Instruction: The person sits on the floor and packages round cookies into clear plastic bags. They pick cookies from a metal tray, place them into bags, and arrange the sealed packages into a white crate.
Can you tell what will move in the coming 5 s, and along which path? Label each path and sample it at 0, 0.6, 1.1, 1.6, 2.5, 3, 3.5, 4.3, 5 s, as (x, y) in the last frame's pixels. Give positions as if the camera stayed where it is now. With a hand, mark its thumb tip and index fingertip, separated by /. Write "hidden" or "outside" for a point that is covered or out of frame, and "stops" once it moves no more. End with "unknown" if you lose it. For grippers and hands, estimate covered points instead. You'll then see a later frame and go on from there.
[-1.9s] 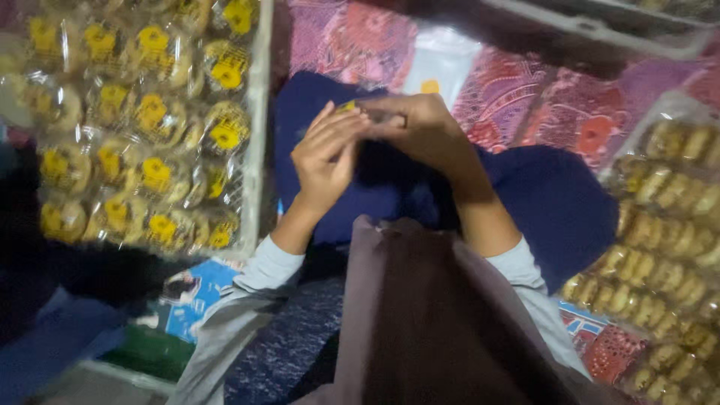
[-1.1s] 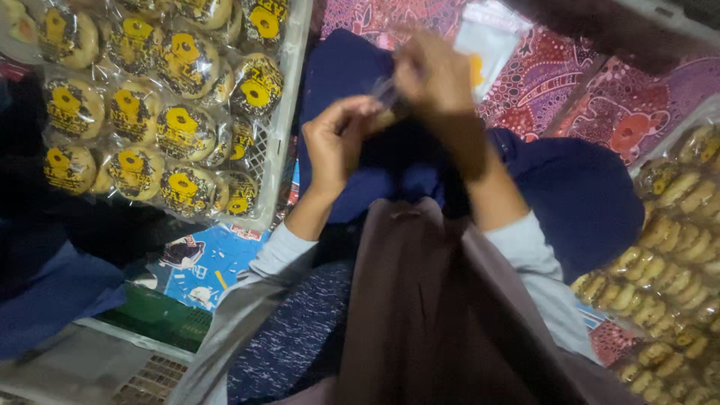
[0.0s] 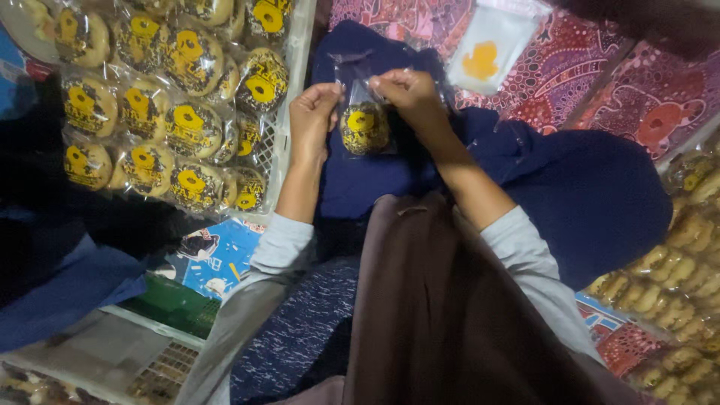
ring cookie in clear bag: (364, 127) (361, 80) (364, 83) (547, 61) hidden hidden (549, 93) stops
chocolate sprinkled ring cookie: hidden hidden hidden hidden hidden hidden outside (515, 82) (530, 55)
clear bag with yellow logo: (491, 47) (491, 47) (491, 47) (510, 26) (548, 22) outside outside (481, 9) (532, 33)
left hand: (333, 87)/(339, 86) (338, 107)/(337, 116) (349, 113)/(345, 121) (486, 22)/outside (511, 5)/outside outside outside outside (504, 102)/(482, 52)
right hand: (379, 78)/(375, 84) (419, 75)/(417, 78) (459, 54)/(457, 40) (578, 55)/(603, 38) (549, 36)/(571, 12) (598, 10)/(611, 9) outside (500, 113)/(542, 63) (519, 81)/(563, 32)

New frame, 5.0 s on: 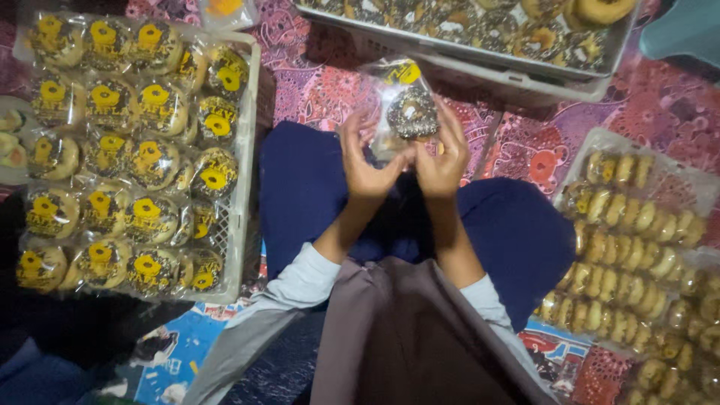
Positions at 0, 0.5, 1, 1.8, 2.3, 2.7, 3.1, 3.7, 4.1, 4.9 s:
chocolate sprinkled ring cookie: (412, 114) (385, 128) (355, 128) (301, 186) (307, 181) (320, 176) (309, 183) (458, 150) stops
clear bag with yellow logo: (399, 96) (372, 120) (350, 124) (298, 179) (300, 169) (317, 170) (309, 180) (458, 150) stops
clear bag with yellow logo: (408, 118) (408, 118) (408, 118) (408, 118) (408, 118) (408, 118) (408, 118) (414, 126) (414, 134) (406, 148)
left hand: (404, 148)/(376, 114) (341, 124)/(340, 100) (378, 181)/(354, 140) (287, 171)/(290, 163) (285, 164)/(283, 154) (285, 164)/(297, 158) (283, 183)/(287, 188) (404, 120)/(404, 102) (411, 123)/(407, 106) (399, 118)/(399, 116)
right hand: (413, 134)/(429, 97) (394, 150)/(402, 110) (371, 154)/(371, 124) (295, 183)/(294, 169) (322, 165)/(317, 144) (329, 156)/(320, 152) (323, 164)/(333, 170) (472, 138)/(477, 134) (418, 115)/(418, 117) (419, 121)/(415, 118)

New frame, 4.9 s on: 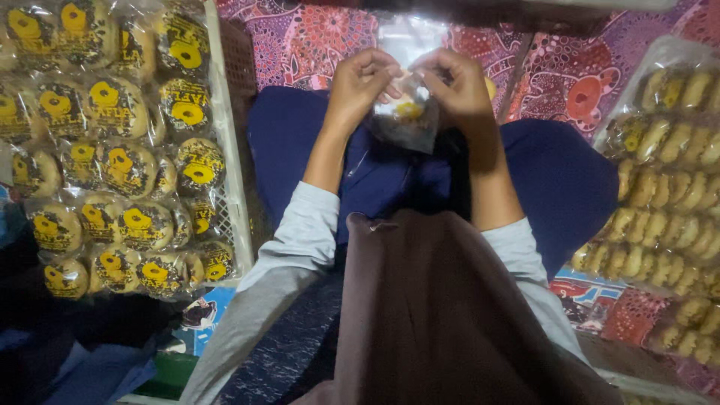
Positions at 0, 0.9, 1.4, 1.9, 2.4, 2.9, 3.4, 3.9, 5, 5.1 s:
chocolate sprinkled ring cookie: hidden outside outside (432, 31) (388, 42) (312, 110) (283, 179) (291, 159) (272, 135) (277, 144)
clear bag with yellow logo: (405, 113) (411, 36) outside outside (370, 32) (305, 114) (269, 178) (280, 154) (264, 141) (269, 149)
left hand: (394, 69)/(394, 65) outside outside outside (382, 74)/(367, 24) (360, 159)/(351, 140) (280, 147)/(286, 136) (272, 166)/(266, 151) (249, 158)/(258, 163) (255, 161)/(263, 174)
right hand: (419, 75)/(414, 70) (432, 66)/(424, 48) outside (426, 70)/(467, 7) (408, 81)/(422, 22) (359, 126)/(347, 84) (287, 166)/(279, 157) (307, 172)/(302, 144) (302, 122)/(314, 131) (301, 142)/(316, 149)

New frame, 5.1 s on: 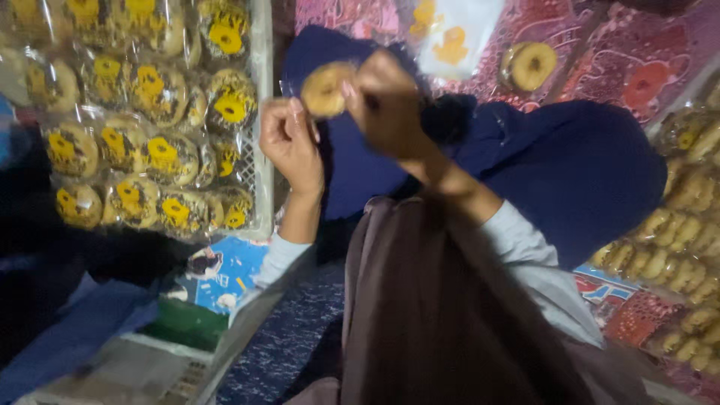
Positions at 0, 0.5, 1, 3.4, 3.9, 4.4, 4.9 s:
chocolate sprinkled ring cookie: (532, 65) (506, 60) (482, 55) hidden hidden hidden hidden
clear bag with yellow logo: (532, 65) (506, 60) (482, 55) hidden hidden hidden hidden
chocolate sprinkled ring cookie: (328, 90) (501, 65) (487, 49) outside hidden hidden hidden
clear bag with yellow logo: (328, 90) (501, 65) (487, 49) outside hidden hidden hidden
clear bag with yellow logo: (424, 17) (424, 17) (424, 17) (424, 17) (424, 17) (424, 17) outside
left hand: (298, 108)/(304, 125) (474, 70)/(481, 63) (487, 52)/(482, 52) outside outside (545, 43)/(543, 38) outside
right hand: (353, 92)/(366, 102) (503, 67)/(509, 45) (501, 51)/(505, 35) unknown

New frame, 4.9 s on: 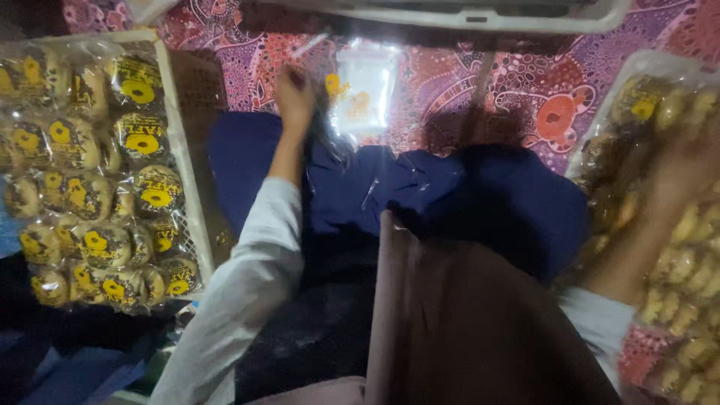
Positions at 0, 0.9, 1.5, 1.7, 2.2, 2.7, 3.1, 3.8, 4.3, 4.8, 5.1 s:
clear bag with yellow logo: (332, 88) (319, 127) (330, 115) (311, 115) (264, 39) (219, 14) (226, 37) (224, 183) (242, 204) (233, 184) (235, 193)
chocolate sprinkled ring cookie: hidden hidden hidden hidden hidden outside (271, 63) (235, 180) (252, 207) (240, 187) (243, 191)
left hand: (310, 77)/(302, 77) (309, 97)/(302, 91) (299, 87)/(298, 80) (310, 103)/(310, 98) (248, 27)/(240, 3) (190, 15)/(204, 1) (181, 30)/(191, 1) (256, 195)/(256, 180) (235, 181)/(245, 171) (216, 183)/(225, 170) (226, 185)/(232, 175)
right hand: (642, 119)/(669, 103) (333, 110)/(339, 110) (350, 106)/(352, 83) (319, 102)/(311, 81) (277, 78)/(267, 56) outside (264, 86)/(275, 35) (267, 180)/(258, 163) (235, 200)/(228, 190) (242, 169)/(234, 154) (235, 163)/(214, 143)

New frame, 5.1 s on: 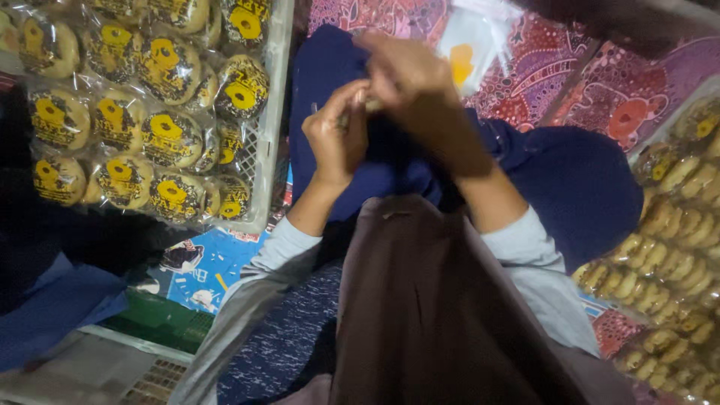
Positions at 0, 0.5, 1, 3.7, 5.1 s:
clear bag with yellow logo: (366, 104) (342, 103) (362, 85) (549, 83) (549, 83)
chocolate sprinkled ring cookie: (366, 106) (340, 112) (362, 85) (549, 83) (549, 83)
clear bag with yellow logo: (470, 47) (470, 47) (470, 47) outside (369, 107)
chocolate sprinkled ring cookie: hidden hidden hidden outside (366, 124)
left hand: (354, 92)/(357, 83) (310, 88)/(312, 67) (326, 85)/(330, 91) outside (351, 91)/(358, 85)
right hand: (383, 67)/(377, 33) (366, 113)/(357, 92) (392, 67)/(386, 73) outside (366, 112)/(370, 96)

